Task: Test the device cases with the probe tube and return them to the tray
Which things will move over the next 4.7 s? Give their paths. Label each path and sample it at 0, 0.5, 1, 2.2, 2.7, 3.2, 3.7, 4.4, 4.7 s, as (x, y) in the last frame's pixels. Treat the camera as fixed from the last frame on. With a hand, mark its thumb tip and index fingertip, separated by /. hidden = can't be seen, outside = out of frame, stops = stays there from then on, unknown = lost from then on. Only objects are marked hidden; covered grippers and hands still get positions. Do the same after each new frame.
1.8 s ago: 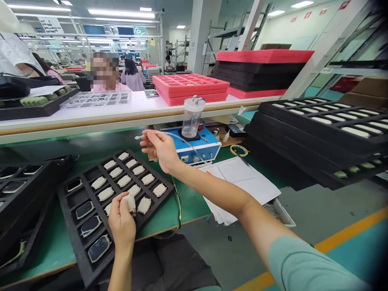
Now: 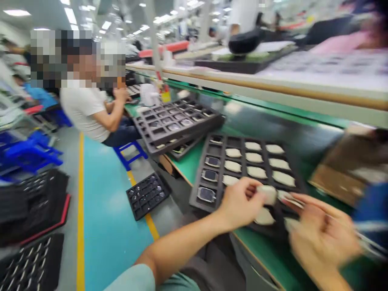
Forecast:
clear probe tube: (364, 240) outside outside outside outside outside outside outside outside
beige smartwatch case: (267, 195) (281, 186) (280, 188) (281, 188) (283, 187) (280, 181) (283, 181) stops
left hand: (263, 196)/(263, 189) (286, 194)/(276, 182) (283, 194)/(278, 183) (283, 195)/(280, 184) (283, 193)/(280, 183) (286, 189)/(273, 176) (291, 189)/(274, 176) stops
right hand: (306, 200)/(289, 197) (317, 199)/(304, 191) (313, 198)/(304, 191) (311, 197)/(301, 191) (312, 196)/(300, 191) (312, 187)/(297, 184) (308, 185)/(296, 183) (310, 185)/(298, 183) (305, 184)/(295, 183)

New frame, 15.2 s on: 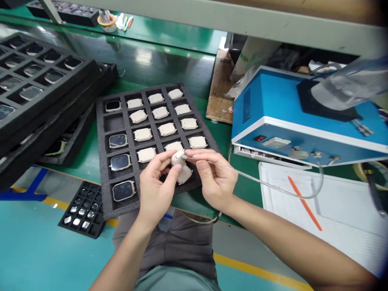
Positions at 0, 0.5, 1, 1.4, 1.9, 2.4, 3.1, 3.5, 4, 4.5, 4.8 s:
clear probe tube: (267, 186) (265, 177) (267, 177) (267, 177) (267, 178) (268, 178) (267, 178) (265, 178) stops
left hand: (183, 164)/(178, 153) (182, 158)/(170, 147) stops
right hand: (199, 162)/(191, 160) (199, 155)/(189, 156) (199, 153)/(188, 156) (198, 153)/(189, 156) (199, 153)/(190, 156) (199, 153)/(189, 155) (199, 153)/(189, 155) (197, 152)/(187, 155) (197, 152)/(187, 155) (198, 153)/(188, 155) (194, 152)/(186, 155)

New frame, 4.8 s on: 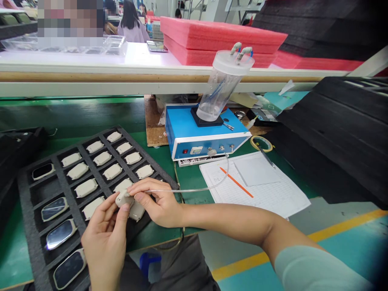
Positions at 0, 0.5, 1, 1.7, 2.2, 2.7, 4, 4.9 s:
clear probe tube: (191, 191) (193, 193) (201, 194) (201, 197) (195, 201) (192, 200) (194, 194) (197, 191)
beige smartwatch case: (124, 200) (125, 202) (115, 243) hidden hidden hidden hidden hidden
beige smartwatch case: (69, 269) (69, 269) (95, 240) (124, 205) (123, 204) (126, 203) (124, 201) (124, 198)
left hand: (129, 201)/(119, 194) (129, 204)/(120, 196) (102, 250)/(111, 240) (130, 209)/(123, 200) (127, 208)/(118, 201) (132, 206)/(123, 203) (131, 205)/(120, 202) (131, 202)/(118, 198)
right hand: (133, 194)/(129, 199) (136, 198)/(129, 201) (140, 194)/(138, 195) (145, 196)/(139, 198) (147, 196)/(140, 197) (147, 196)/(141, 198) (143, 193)/(137, 197) (142, 191)/(135, 194)

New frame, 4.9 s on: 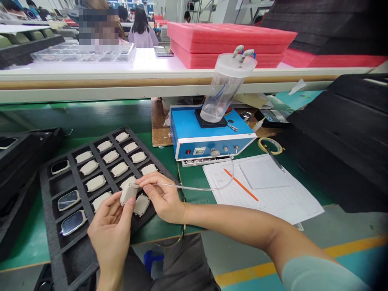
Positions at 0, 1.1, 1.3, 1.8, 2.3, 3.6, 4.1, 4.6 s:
clear probe tube: (197, 189) (197, 189) (197, 189) (197, 189) (197, 190) (192, 197) (197, 196) (193, 196)
beige smartwatch case: (129, 192) (128, 192) (128, 192) (129, 193) (128, 194) (93, 257) (85, 259) (85, 259)
beige smartwatch case: (73, 222) (73, 222) (73, 222) (73, 222) (73, 222) (73, 222) (117, 204) (135, 198)
left hand: (135, 196)/(123, 192) (136, 198)/(123, 193) (136, 198)/(123, 193) (135, 197)/(123, 193) (136, 197)/(123, 192) (77, 255)/(86, 239) (115, 209)/(111, 204) (140, 201)/(136, 193)
right hand: (144, 186)/(139, 190) (144, 186)/(139, 190) (144, 186)/(139, 190) (144, 186)/(139, 190) (144, 186)/(139, 191) (148, 194)/(146, 192) (151, 190)/(145, 191) (147, 195)/(139, 195)

